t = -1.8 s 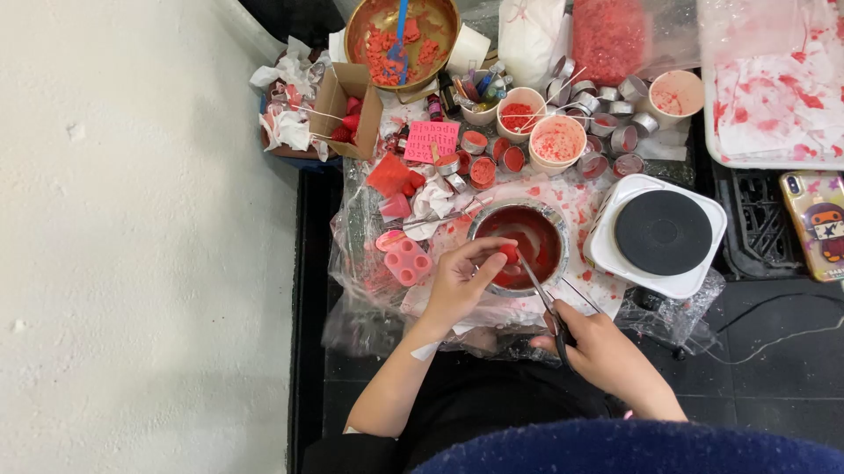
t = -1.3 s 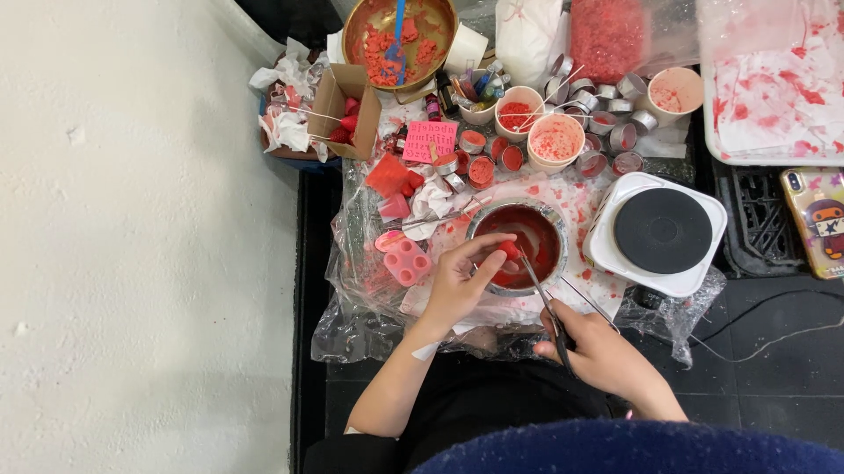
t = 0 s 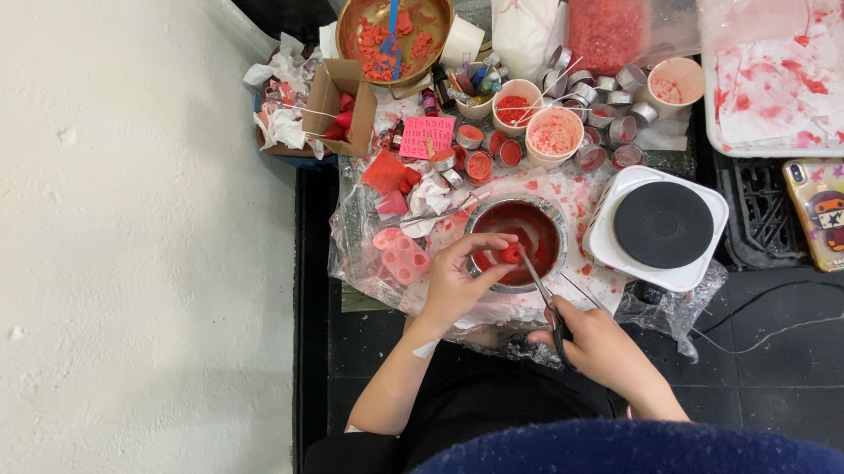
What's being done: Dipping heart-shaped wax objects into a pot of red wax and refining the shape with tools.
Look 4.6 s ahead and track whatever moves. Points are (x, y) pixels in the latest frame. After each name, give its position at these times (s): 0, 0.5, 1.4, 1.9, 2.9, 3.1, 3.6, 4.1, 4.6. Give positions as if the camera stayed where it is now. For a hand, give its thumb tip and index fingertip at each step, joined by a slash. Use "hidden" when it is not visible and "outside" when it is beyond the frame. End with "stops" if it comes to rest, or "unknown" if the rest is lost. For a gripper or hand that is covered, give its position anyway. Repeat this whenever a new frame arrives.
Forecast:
black-handled scissors: (549, 302) (555, 305) (555, 277) (579, 259) (563, 270) (560, 277) (561, 284) (556, 292) (554, 293)
red wax heart: (510, 252) (481, 249) (402, 250) (404, 258) stops
red wax heart: (411, 175) (411, 175) (411, 175) (411, 175) (409, 186) (450, 210) (496, 235) (500, 239) (502, 240)
left hand: (509, 269)/(504, 245) (488, 264)/(484, 236) (408, 260)/(399, 244) (409, 269)/(400, 240) (413, 197)/(407, 180) (454, 227)/(447, 200) (492, 251)/(493, 218) (502, 252)/(494, 219) (505, 252)/(497, 222)
right hand: (529, 337)/(544, 304) (550, 323)/(547, 332) (578, 260)/(531, 295) (583, 290)/(585, 240) (575, 302)/(574, 261) (573, 308)/(569, 269) (576, 319)/(573, 282) (568, 324)/(564, 285) (566, 325)/(563, 287)

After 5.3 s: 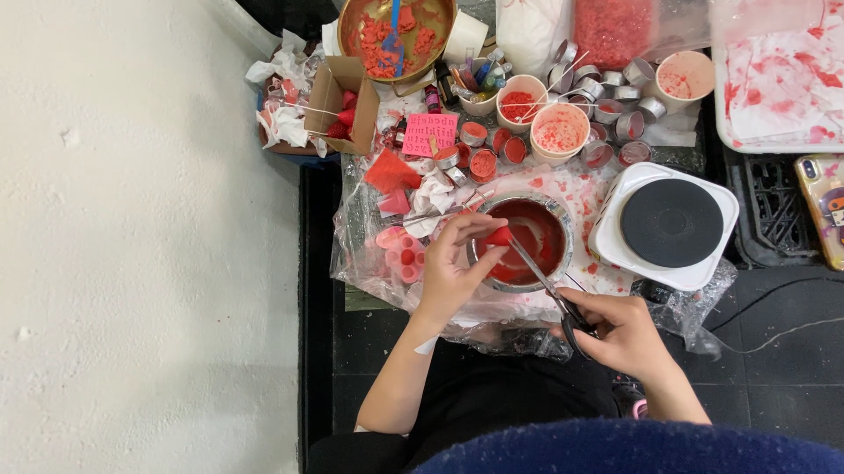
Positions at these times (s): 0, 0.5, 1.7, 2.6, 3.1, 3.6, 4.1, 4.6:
red wax heart: (498, 236) (499, 237) (429, 234) (390, 255) stops
red wax heart: (413, 180) (413, 180) (413, 180) (413, 180) (413, 180) (410, 179) (502, 235) (509, 239)
left hand: (504, 252)/(491, 219) (504, 251)/(494, 224) (439, 241)/(433, 222) (392, 268)/(383, 234) (402, 189)/(404, 173) (415, 186)/(408, 171) (496, 248)/(503, 223) (503, 251)/(512, 226)

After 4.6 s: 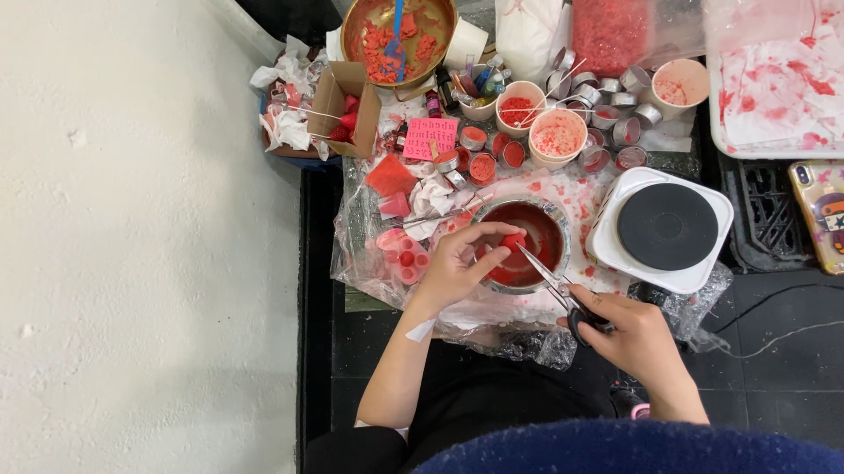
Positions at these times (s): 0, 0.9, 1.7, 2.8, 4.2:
left hand: (506, 254)/(514, 230) (508, 261)/(493, 225) (512, 260)/(499, 229) (506, 258)/(494, 222) (512, 262)/(508, 229)

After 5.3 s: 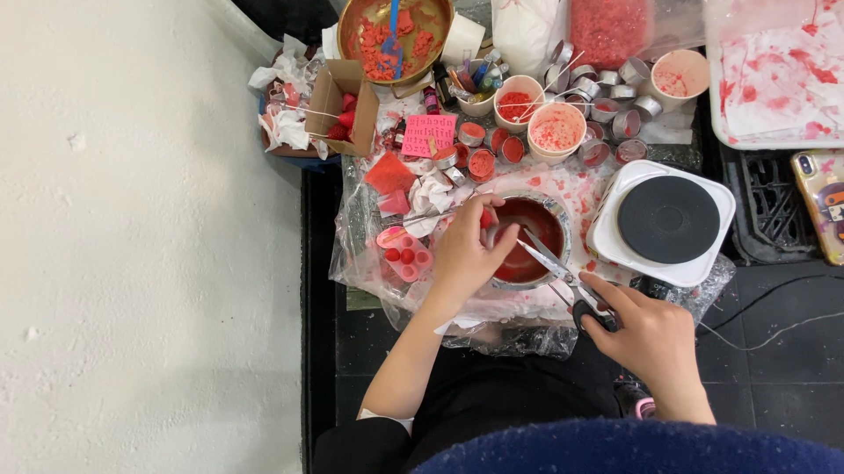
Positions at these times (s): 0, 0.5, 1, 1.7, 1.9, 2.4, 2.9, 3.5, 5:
black-handled scissors: (572, 279) (582, 276) (580, 272) (579, 261) (578, 262) (578, 263) (580, 261) (575, 261) (577, 238)
red wax heart: (487, 219) (485, 232) (496, 230) (509, 230) (491, 233) (502, 235) (403, 239) (408, 235) (413, 254)
left hand: (516, 230)/(499, 204) (479, 238)/(504, 216) (497, 233)/(506, 225) (520, 243)/(511, 217) (498, 245)/(493, 221) (506, 248)/(507, 224) (406, 244)/(397, 224) (415, 242)/(408, 225) (346, 121)/(346, 115)
right hand: (587, 317)/(585, 274) (600, 314)/(596, 269) (592, 306)/(594, 263) (590, 299)/(592, 253) (589, 301)/(592, 253) (589, 301)/(590, 255) (589, 299)/(590, 252) (587, 297)/(588, 251) (592, 269)/(589, 229)

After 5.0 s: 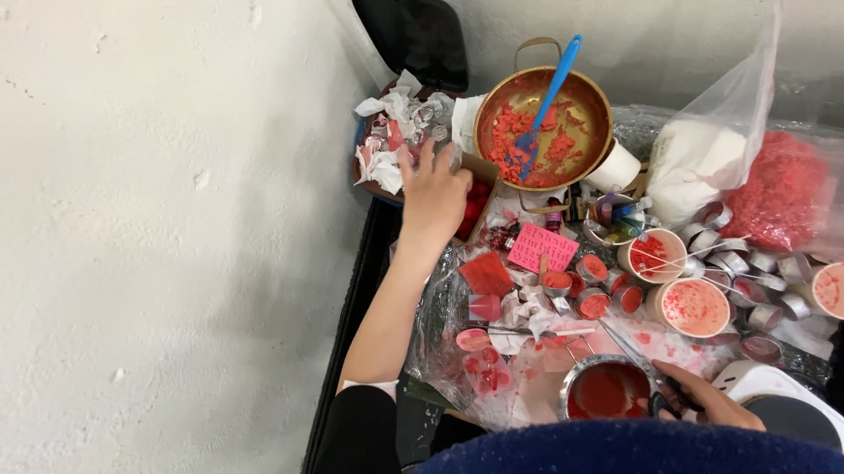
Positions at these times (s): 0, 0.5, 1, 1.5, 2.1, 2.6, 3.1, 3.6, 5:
black-handled scissors: (651, 373) (658, 373) (670, 388) (664, 411) (671, 436) (659, 451) (660, 435) (649, 404) hidden
dark red wax heart: hidden hidden hidden (536, 280) (619, 376) (603, 364) (592, 363) (465, 241) hidden
left hand: (462, 195)/(463, 187) (466, 178)/(461, 174) (479, 194)/(475, 183) (524, 292)/(526, 267) (620, 394)/(630, 365) (593, 368)/(615, 351) (588, 374)/(586, 330) (469, 249)/(462, 234) (456, 239)/(443, 205)
right hand: (662, 414)/(666, 366) (662, 405)/(669, 363) (674, 428)/(682, 382) (659, 444)/(672, 400) (655, 468)/(676, 426) outside/(672, 437) (674, 469)/(678, 422) (664, 441)/(670, 409) (458, 214)/(479, 215)

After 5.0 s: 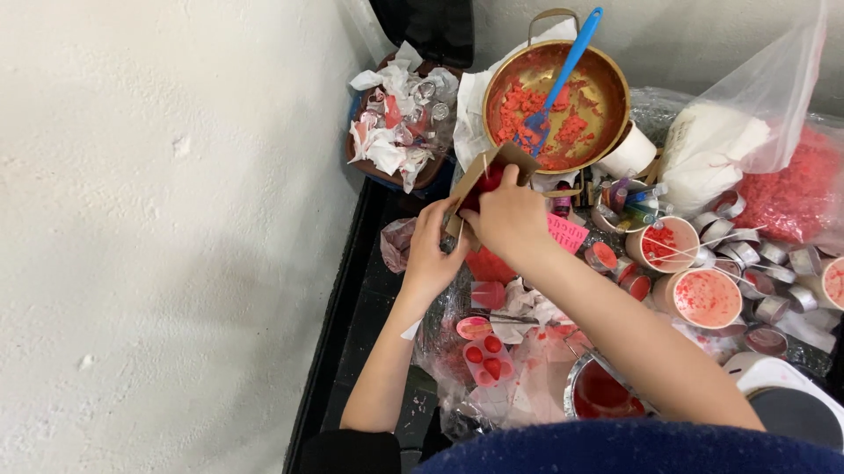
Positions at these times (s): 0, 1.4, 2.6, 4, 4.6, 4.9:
black-handled scissors: hidden (689, 464) (692, 456) outside outside outside
red wax heart: hidden (631, 333) (627, 402) (627, 403) (633, 409) (640, 415)
small open cardboard box: (485, 188) (480, 182) (522, 242) stops
left hand: (464, 235)/(452, 197) (443, 202)/(445, 202) (623, 414)/(620, 386) (624, 423)/(629, 389) (629, 426)/(636, 392) (637, 433)/(646, 399)
right hand: (468, 207)/(489, 209) (637, 350)/(645, 323) (676, 454)/(691, 432) outside/(686, 473) outside outside

